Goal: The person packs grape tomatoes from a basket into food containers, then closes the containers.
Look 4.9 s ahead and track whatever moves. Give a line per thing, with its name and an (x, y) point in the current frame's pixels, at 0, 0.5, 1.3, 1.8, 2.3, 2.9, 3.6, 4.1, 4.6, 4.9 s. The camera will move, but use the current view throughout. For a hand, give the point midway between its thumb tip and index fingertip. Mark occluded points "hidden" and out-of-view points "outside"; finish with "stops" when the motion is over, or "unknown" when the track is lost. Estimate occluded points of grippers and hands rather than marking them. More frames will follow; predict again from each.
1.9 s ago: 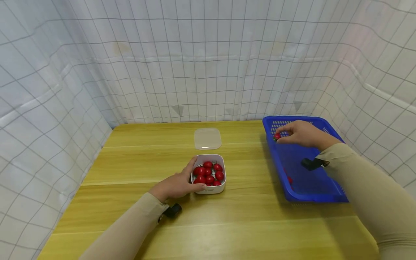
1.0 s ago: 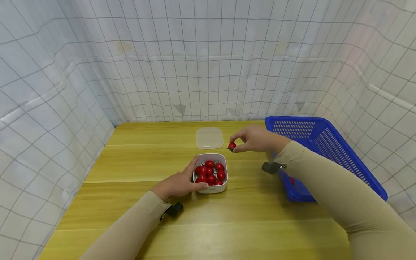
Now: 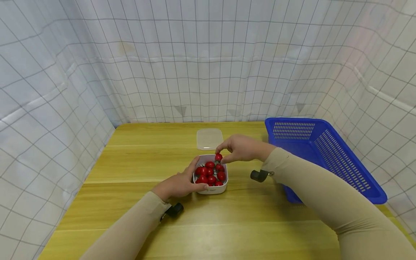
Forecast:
red grape tomato: (218, 157) (216, 167) stops
red grape tomato: hidden hidden hidden hidden (287, 170) (288, 167) (291, 155) (292, 147) (283, 140) (273, 139)
right hand: (212, 160) (228, 146) (281, 165) (279, 172) (279, 172) (280, 168) (282, 158) (284, 150) (274, 142) (265, 142)

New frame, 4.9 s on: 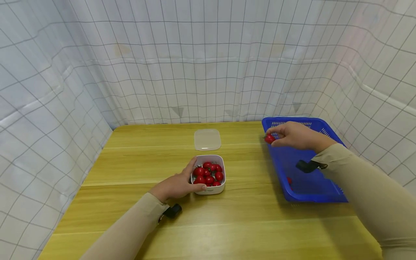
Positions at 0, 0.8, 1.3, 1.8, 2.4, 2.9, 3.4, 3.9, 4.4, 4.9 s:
red grape tomato: (270, 139) (245, 146) (225, 156) (218, 160) (218, 162) (216, 168) hidden hidden hidden hidden
right hand: (261, 141) (237, 148) (217, 159) (211, 164) (210, 165) (212, 163) (271, 152) (284, 179) (287, 185) (285, 181)

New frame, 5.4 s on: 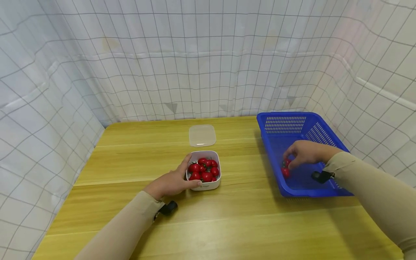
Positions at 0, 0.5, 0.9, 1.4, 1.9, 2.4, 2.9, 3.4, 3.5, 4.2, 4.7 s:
red grape tomato: (287, 163) (288, 158) (288, 150) (285, 139) (269, 135) (240, 140) (211, 156) (208, 160) (208, 160) hidden hidden
red grape tomato: (286, 173) (283, 169) (281, 166) stops
right hand: (279, 167) (279, 162) (279, 155) (274, 143) (259, 138) (231, 143) (203, 160) (201, 162) (201, 162) (269, 146) (276, 165)

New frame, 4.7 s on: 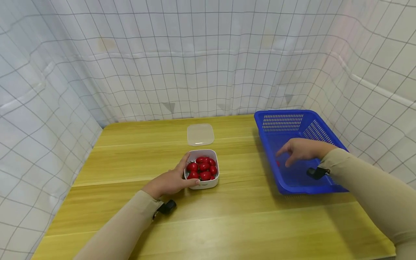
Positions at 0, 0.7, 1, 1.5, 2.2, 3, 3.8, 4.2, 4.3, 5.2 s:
red grape tomato: (278, 164) (278, 164) (278, 164) (278, 162) (284, 144) (276, 132) (234, 136) (212, 144) (209, 145) (203, 146)
right hand: (273, 163) (270, 165) (270, 166) (272, 165) (277, 147) (268, 135) (228, 139) (206, 147) (203, 149) (197, 150)

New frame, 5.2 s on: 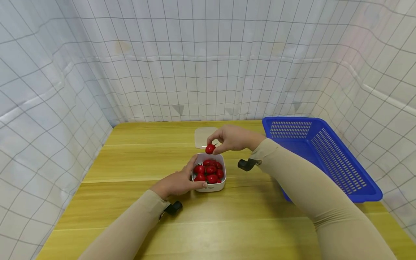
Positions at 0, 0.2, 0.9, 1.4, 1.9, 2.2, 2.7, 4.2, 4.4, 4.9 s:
red grape tomato: (210, 149) (209, 149) (200, 161) stops
translucent square plastic lid: (207, 137) (207, 137) (207, 137) (207, 137) (207, 137) (207, 137) (206, 137) (205, 131) stops
right hand: (205, 152) (204, 152) (206, 135) (212, 127) (213, 136) (212, 138) (211, 139) (209, 124) stops

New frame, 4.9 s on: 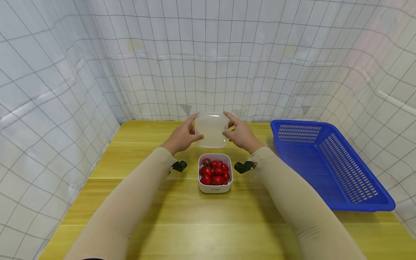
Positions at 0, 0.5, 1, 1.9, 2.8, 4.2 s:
translucent square plastic lid: (212, 130) (211, 132) (213, 135) (214, 140) (215, 147) (215, 164)
left hand: (195, 124) (195, 122) (197, 124) (197, 131) (200, 144) (200, 177)
right hand: (216, 122) (215, 120) (218, 122) (220, 129) (221, 144) (222, 175)

